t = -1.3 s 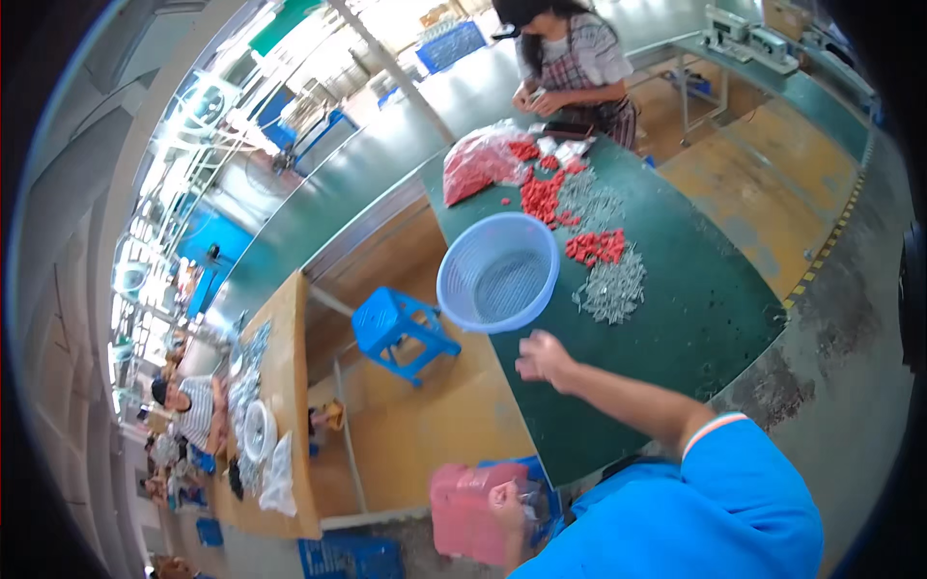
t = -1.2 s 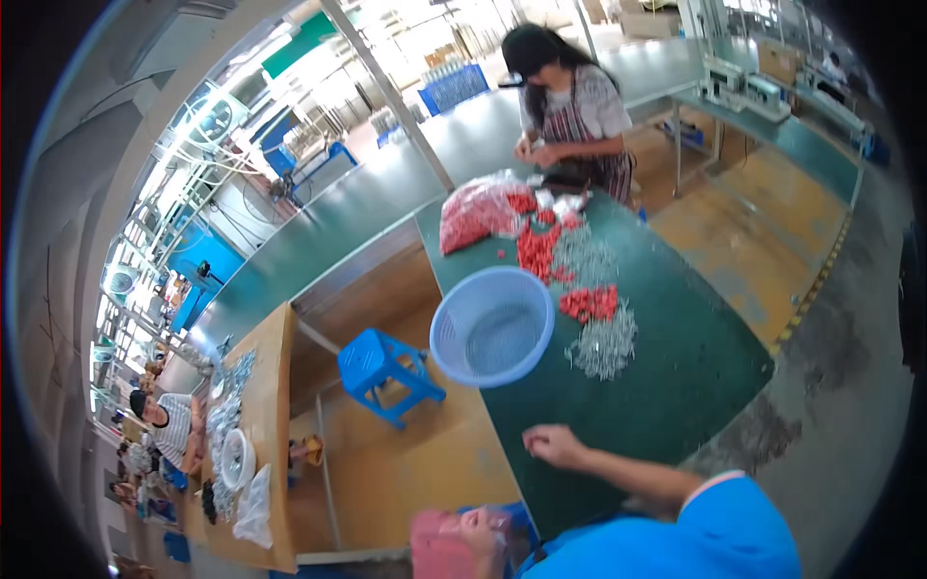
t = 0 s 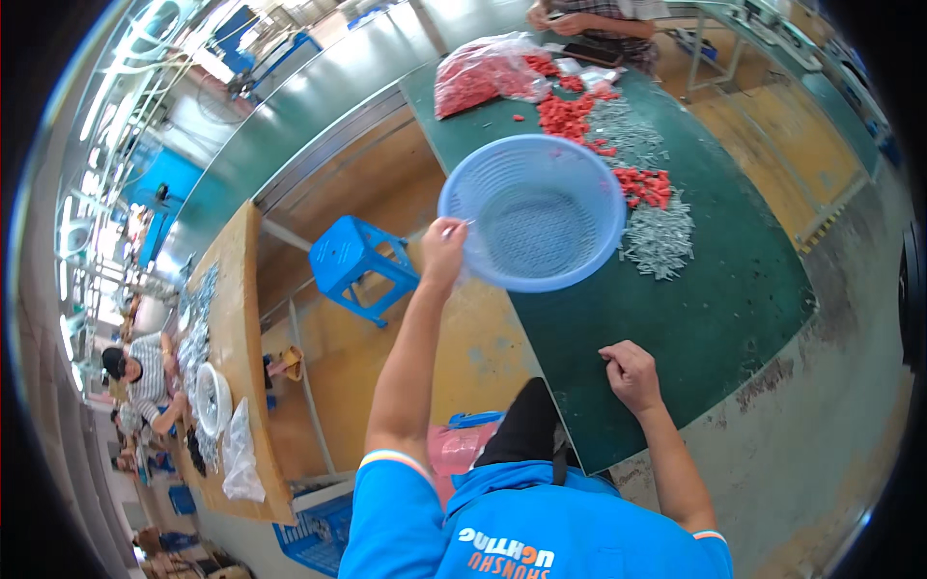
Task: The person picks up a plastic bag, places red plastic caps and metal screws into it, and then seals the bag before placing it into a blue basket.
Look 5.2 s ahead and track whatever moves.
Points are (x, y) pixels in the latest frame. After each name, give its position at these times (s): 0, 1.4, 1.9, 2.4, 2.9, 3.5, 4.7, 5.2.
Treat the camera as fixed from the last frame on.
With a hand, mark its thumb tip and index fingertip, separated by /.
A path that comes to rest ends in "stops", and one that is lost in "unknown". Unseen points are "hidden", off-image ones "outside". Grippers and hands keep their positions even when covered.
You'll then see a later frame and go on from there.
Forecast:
blue perforated plastic basket: (532, 214) (498, 107) (462, 108) (475, 121) (488, 134) (486, 121) stops
bundle of small clear zip bags: (452, 236) (429, 145) (391, 161) (411, 175) (401, 193) (394, 177) (393, 167) (399, 157)
small clear zip bag: hidden (452, 142) (410, 161) (432, 165) (435, 200) (428, 189) (426, 180) (423, 166)
heap of red plastic caps: hidden hidden hidden hidden (503, 76) (542, 98) (536, 93) (570, 123)
left hand: (465, 229)/(464, 229) (441, 135)/(442, 139) (398, 152)/(402, 155) (422, 165)/(421, 169) (406, 183)/(406, 188) (404, 168)/(401, 174) (405, 159)/(404, 168) (409, 150)/(410, 157)
right hand: (615, 359)/(608, 353) (569, 154)/(568, 143) (596, 144)/(602, 125) (581, 88)/(573, 84) (502, 89)/(492, 82) (527, 109)/(531, 107) (514, 108)/(517, 105) (550, 141)/(546, 130)

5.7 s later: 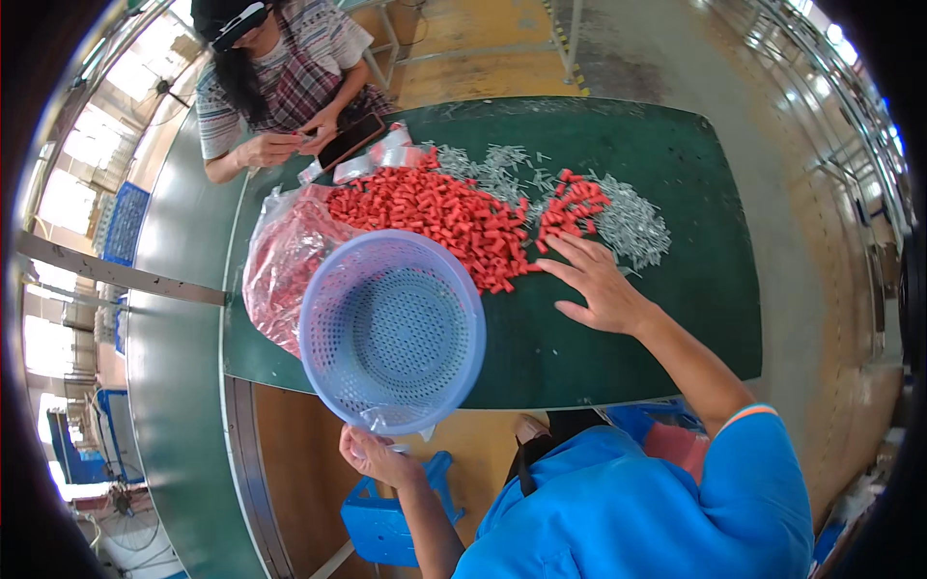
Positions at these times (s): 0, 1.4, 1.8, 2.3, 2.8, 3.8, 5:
bundle of small clear zip bags: (358, 452) hidden hidden hidden hidden (637, 271) (653, 298)
small clear zip bag: (378, 421) hidden hidden hidden hidden (657, 252) (657, 264)
left hand: (351, 432)/(355, 430) (618, 394)/(614, 389) (619, 357)/(616, 350) (619, 303)/(616, 293) (560, 384)/(554, 378) (654, 258)/(650, 265) (652, 276)/(658, 266)
right hand: (563, 306)/(542, 263) (760, 399)/(761, 398) (744, 389)/(744, 387) (737, 358)/(736, 354) (742, 307)/(744, 297) (664, 249)/(653, 245) (668, 264)/(670, 263)

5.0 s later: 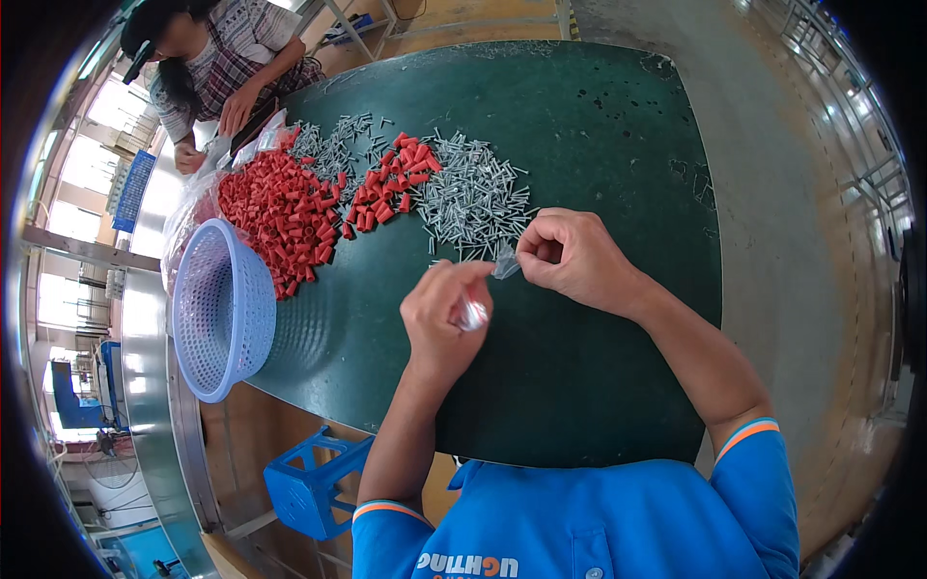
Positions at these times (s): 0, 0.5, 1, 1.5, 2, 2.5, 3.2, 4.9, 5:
bundle of small clear zip bags: (471, 316) (483, 318) (453, 328) (477, 326) (481, 319) (491, 323) (478, 323) (459, 316) (458, 320)
small clear zip bag: (504, 262) (507, 281) (499, 296) (505, 292) (513, 287) (518, 298) (509, 292) (494, 286) (493, 287)
few silver metal screws: hidden hidden hidden (522, 225) (527, 235) (498, 273) (488, 284) (490, 284) (495, 293)
left hand: (483, 280)/(483, 266) (504, 299)/(493, 291) (485, 304)/(476, 308) (494, 307)/(485, 306) (486, 311)/(490, 293) (498, 311)/(495, 298) (492, 302)/(489, 298) (479, 295)/(473, 290) (475, 298)/(470, 289)
right hand: (525, 263)/(532, 261) (519, 278)/(525, 276) (546, 228)/(555, 223) (531, 229)/(536, 221) (535, 233)/(533, 221) (522, 276)/(528, 270) (513, 278)/(498, 269) (474, 272)/(473, 262) (489, 270)/(478, 250)

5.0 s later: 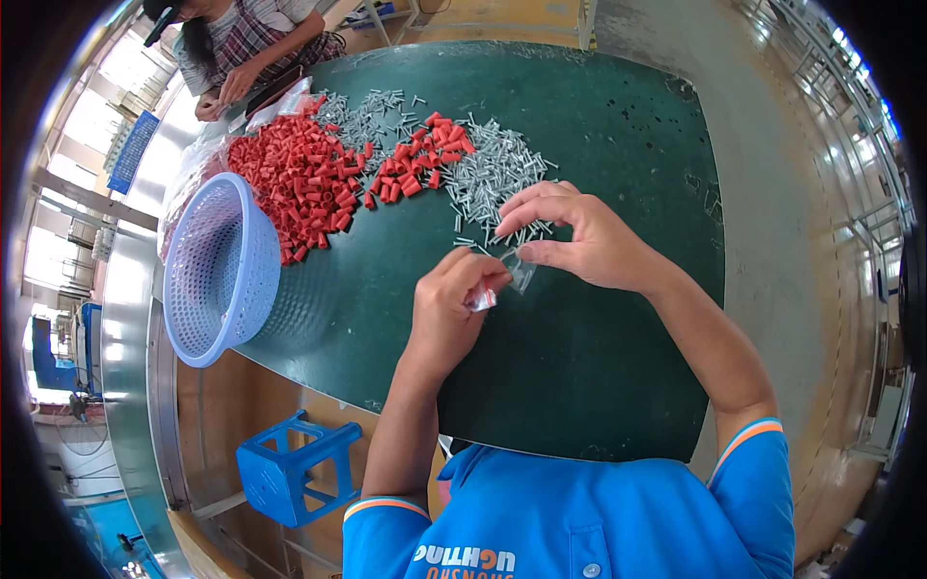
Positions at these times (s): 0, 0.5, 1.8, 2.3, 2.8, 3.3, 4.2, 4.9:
bundle of small clear zip bags: (481, 300) (507, 312) (508, 289) (487, 287) (481, 290) (478, 289) (480, 295) (466, 246)
small clear zip bag: (519, 271) (529, 277) (520, 266) (502, 260) (510, 266) (505, 265) (505, 277) (515, 229)
few silver metal screws: (520, 276) (529, 283) hidden (505, 268) (511, 274) hidden hidden (519, 244)
red plastic cap: hidden (461, 139) (482, 150) (487, 190) (493, 245) (494, 271) (497, 279) (511, 220)
red plastic cap: hidden hidden hidden hidden (531, 226) (535, 223) (511, 259) (523, 223)
left hand: (499, 281)/(497, 270) (513, 292)/(511, 283) (505, 286)/(511, 273) (488, 279)/(490, 264) (493, 277)/(492, 262) (493, 271)/(491, 265) (501, 277)/(499, 267) (508, 235)/(501, 231)
right hand: (521, 251)/(512, 232) (465, 143)/(448, 125) (500, 143)/(493, 146) (487, 162)/(495, 151) (496, 244)/(494, 235) (533, 224)/(507, 207) (520, 258)/(482, 192) (566, 229)/(533, 194)

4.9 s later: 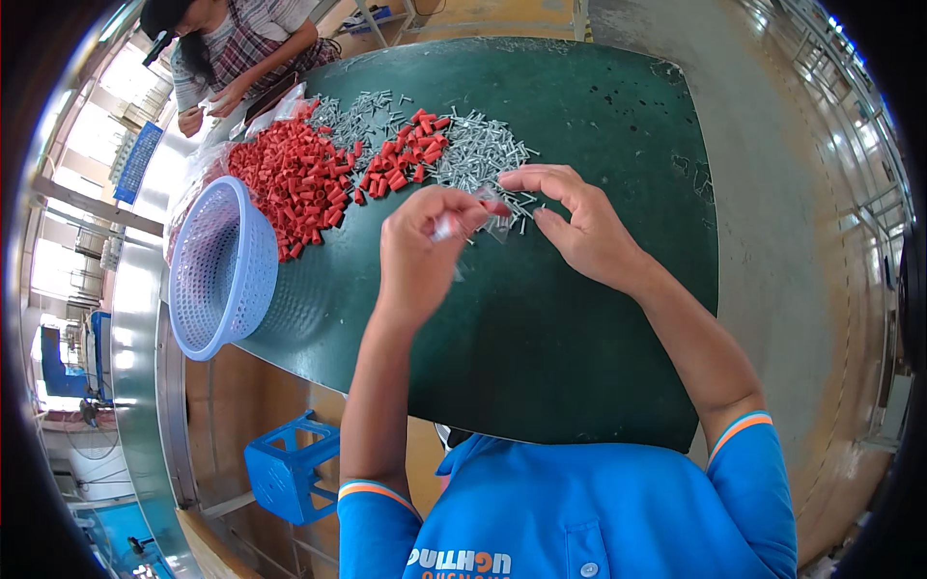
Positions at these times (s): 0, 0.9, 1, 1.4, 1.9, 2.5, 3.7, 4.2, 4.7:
bundle of small clear zip bags: (445, 234) (475, 247) (475, 248) (475, 248) (479, 249) (472, 240) (469, 256) (474, 250) (467, 254)
small clear zip bag: (492, 216) (522, 215) (522, 214) (521, 223) (518, 224) (518, 235) (512, 221) (513, 252) (514, 249)
few silver metal screws: (497, 230) hidden hidden hidden hidden hidden hidden (518, 268) (517, 267)
red plastic cap: (488, 207) (523, 224) (521, 223) (521, 232) (518, 231) (515, 236) hidden (512, 258) (514, 255)
red plastic cap: (500, 210) (535, 228) (536, 228) (529, 238) (526, 236) (528, 244) (514, 230) (522, 245) (521, 241)
left hand: (486, 222)/(479, 219) (506, 213)/(505, 213) (505, 213)/(504, 215) (504, 210)/(504, 211) (509, 215)/(509, 219) (500, 227)/(496, 228) (494, 215)/(498, 221) (504, 218)/(505, 222) (495, 219)/(492, 227)
right hand: (547, 215)/(510, 182) (533, 196)/(531, 203) (533, 194)/(530, 200) (529, 201)/(524, 207) (526, 206)/(520, 209) (521, 210)/(518, 213) (515, 233)/(521, 209) (519, 217)/(506, 229) (521, 217)/(520, 230)

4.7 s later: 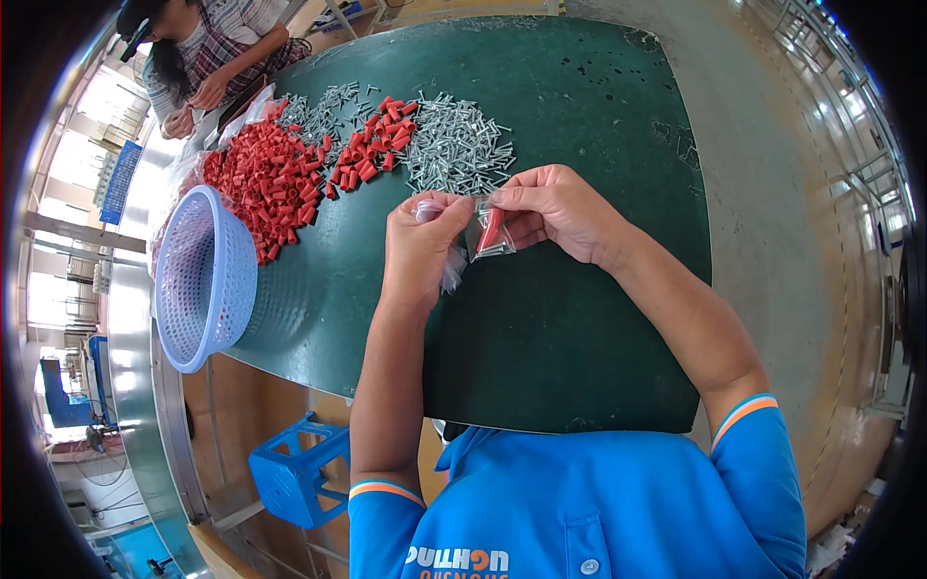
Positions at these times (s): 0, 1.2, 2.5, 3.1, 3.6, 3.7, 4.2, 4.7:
bundle of small clear zip bags: (440, 239) (470, 260) (437, 258) (447, 269) (456, 263) (454, 266) (455, 239) (428, 251)
small clear zip bag: (492, 230) (206, 298) stops
small clear zip bag: hidden (471, 220) (486, 212) (485, 249) (483, 228) (481, 229) (494, 198) (487, 213)
left hand: (466, 200)/(464, 208) (433, 178)/(495, 231) (421, 190)/(444, 190) (474, 237)/(472, 238) (493, 241)/(471, 246) (492, 242)/(471, 246) (484, 227)/(479, 225) (457, 219)/(445, 216)
right hand: (493, 195)/(493, 209) (483, 213)/(484, 206) (500, 201)/(492, 207) (489, 240)/(494, 238) (490, 228)/(493, 229) (490, 230)/(491, 231) (500, 217)/(508, 214) (502, 223)/(506, 221)

